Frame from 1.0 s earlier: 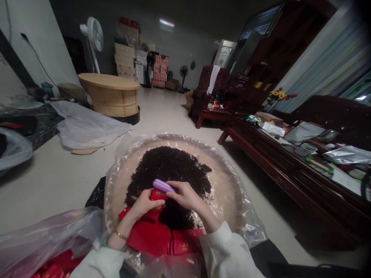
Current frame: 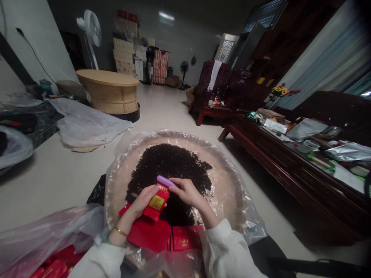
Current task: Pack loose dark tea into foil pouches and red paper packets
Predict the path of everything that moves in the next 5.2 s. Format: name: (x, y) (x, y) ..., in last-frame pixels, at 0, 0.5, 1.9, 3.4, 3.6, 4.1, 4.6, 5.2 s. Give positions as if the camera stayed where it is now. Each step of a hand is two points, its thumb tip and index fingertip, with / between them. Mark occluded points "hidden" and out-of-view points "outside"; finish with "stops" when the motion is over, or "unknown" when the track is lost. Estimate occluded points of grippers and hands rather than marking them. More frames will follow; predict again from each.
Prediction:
purple handheld heat sealer: (166, 182) (167, 183) (167, 183) (205, 186) (205, 201) (207, 197) stops
red tea pouch with gold label: (157, 202) (156, 202) (158, 202) (156, 205) (156, 206) (157, 210) (78, 240) hidden
left hand: (161, 186)/(165, 191) (161, 186)/(164, 190) (161, 186)/(165, 189) (160, 188)/(159, 190) (160, 188)/(159, 191) (160, 185)/(161, 187) (151, 179)/(152, 177) (153, 182)/(154, 180)
right hand: (169, 188)/(164, 184) (169, 188)/(165, 183) (169, 189)/(166, 182) (205, 185)/(208, 179) (195, 180)/(195, 180) (167, 188)/(169, 194) (158, 184)/(148, 181) (144, 238)/(147, 223)

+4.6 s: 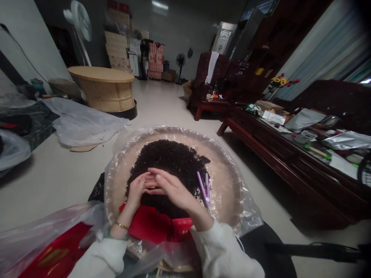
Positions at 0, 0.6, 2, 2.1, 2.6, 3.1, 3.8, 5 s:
red tea pouch with gold label: hidden (143, 220) (144, 208) (149, 203) (149, 205) (147, 208) (152, 201) (151, 193)
left hand: (149, 175)/(150, 173) (151, 177)/(152, 176) (151, 205)/(153, 207) (151, 202)/(153, 207) (152, 193)/(156, 193) (154, 193)/(156, 195) (155, 194)/(157, 199) (147, 197)/(152, 182)
right hand: (154, 179)/(145, 176) (144, 231)/(147, 217) (149, 204)/(148, 205) (153, 195)/(150, 193) (154, 193)/(152, 190) (157, 193)/(154, 193) (150, 206)/(158, 212) (167, 177)/(151, 190)

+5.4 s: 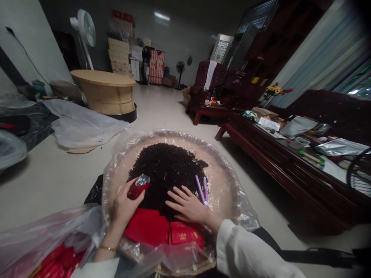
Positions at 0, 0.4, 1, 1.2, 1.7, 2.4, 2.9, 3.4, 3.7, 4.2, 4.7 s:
red tea pouch with gold label: (138, 188) (136, 188) (132, 189) (130, 188) (132, 188) (134, 190) (134, 190) (134, 190) stops
flat red packet with gold print: hidden (146, 215) (142, 200) (141, 200) (141, 215) (150, 202) stops
left hand: (141, 189)/(137, 179) (140, 189)/(132, 180) (137, 189)/(130, 185) (135, 188)/(129, 185) (137, 189)/(131, 186) stops
right hand: (174, 216)/(165, 203) (159, 212)/(152, 199) (144, 193)/(142, 178) (143, 194)/(141, 184) (149, 207)/(152, 206) (170, 172)/(179, 158) (151, 187)/(154, 168) (147, 196)/(149, 186) (145, 196)/(148, 191) (143, 194)/(147, 189) (170, 158)/(170, 164)

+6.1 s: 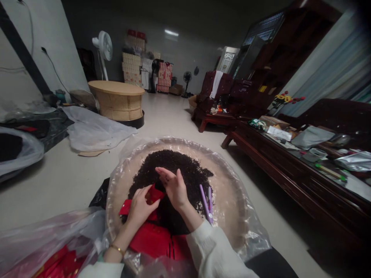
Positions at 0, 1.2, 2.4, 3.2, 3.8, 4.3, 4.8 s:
red tea pouch with gold label: (154, 196) (120, 189) (124, 192) (152, 197) (161, 200) (167, 201) (164, 215)
flat red packet with gold print: (151, 216) (132, 206) hidden (162, 226) hidden hidden hidden
left hand: (156, 198)/(154, 185) (126, 189)/(118, 186) (129, 190)/(119, 185) (154, 200)/(153, 187) (162, 201)/(161, 186) (170, 215)/(168, 208) (171, 208)/(172, 207)
right hand: (178, 167)/(158, 169) (139, 222)/(141, 202) (131, 221)/(126, 203) (164, 192)/(160, 188) (165, 205)/(165, 194) (172, 195)/(175, 199) (168, 199)/(168, 202)

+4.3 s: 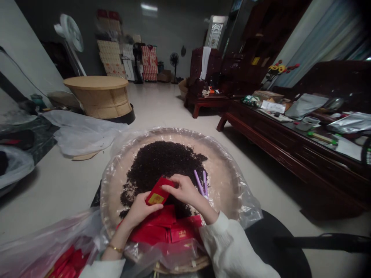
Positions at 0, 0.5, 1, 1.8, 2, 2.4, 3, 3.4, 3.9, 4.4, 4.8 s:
purple handheld heat sealer: (202, 186) (202, 186) (202, 186) (200, 178) (189, 177) (169, 188) (170, 188) (171, 185) stops
red tea pouch with gold label: (159, 193) (156, 206) (164, 203) (163, 202) (163, 201) (163, 206) stops
left hand: (162, 206)/(161, 199) (161, 200)/(165, 197) (171, 216)/(170, 209) (172, 205)/(171, 201) (173, 205)/(171, 201) (174, 208)/(171, 205) (175, 210)/(173, 205) (163, 189)/(171, 197) (160, 187)/(170, 195) stops
right hand: (162, 187)/(166, 190) (159, 191)/(159, 194) (154, 194)/(160, 188) (199, 180)/(197, 173) (187, 182)/(184, 174) (168, 196)/(168, 191) (168, 193)/(167, 192) (169, 190)/(169, 191) (168, 189)/(167, 189) (169, 189)/(167, 185) (168, 189)/(166, 186)

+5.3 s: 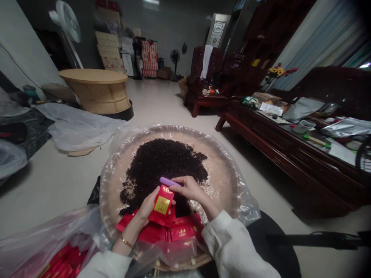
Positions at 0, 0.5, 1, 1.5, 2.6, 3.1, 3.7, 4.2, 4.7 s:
purple handheld heat sealer: (171, 183) (172, 182) (201, 180) (204, 190) (204, 190) (204, 190) (204, 190) (204, 190) hidden
red tea pouch with gold label: (162, 205) (162, 204) (163, 204) (163, 210) (40, 225) hidden hidden hidden hidden
flat red packet with gold print: hidden hidden hidden hidden (160, 216) (157, 210) (163, 187) (171, 208) (190, 180)
left hand: (161, 186)/(171, 193) (161, 186)/(170, 193) (162, 186)/(172, 200) (165, 189)/(173, 201) unknown
right hand: (169, 188)/(167, 184) (171, 186)/(170, 181) (201, 180)/(203, 177) (163, 185)/(168, 190) (143, 182)/(141, 191) (167, 212)/(164, 197) (173, 186)/(169, 182) (183, 190)/(180, 192) (205, 181)/(205, 178)

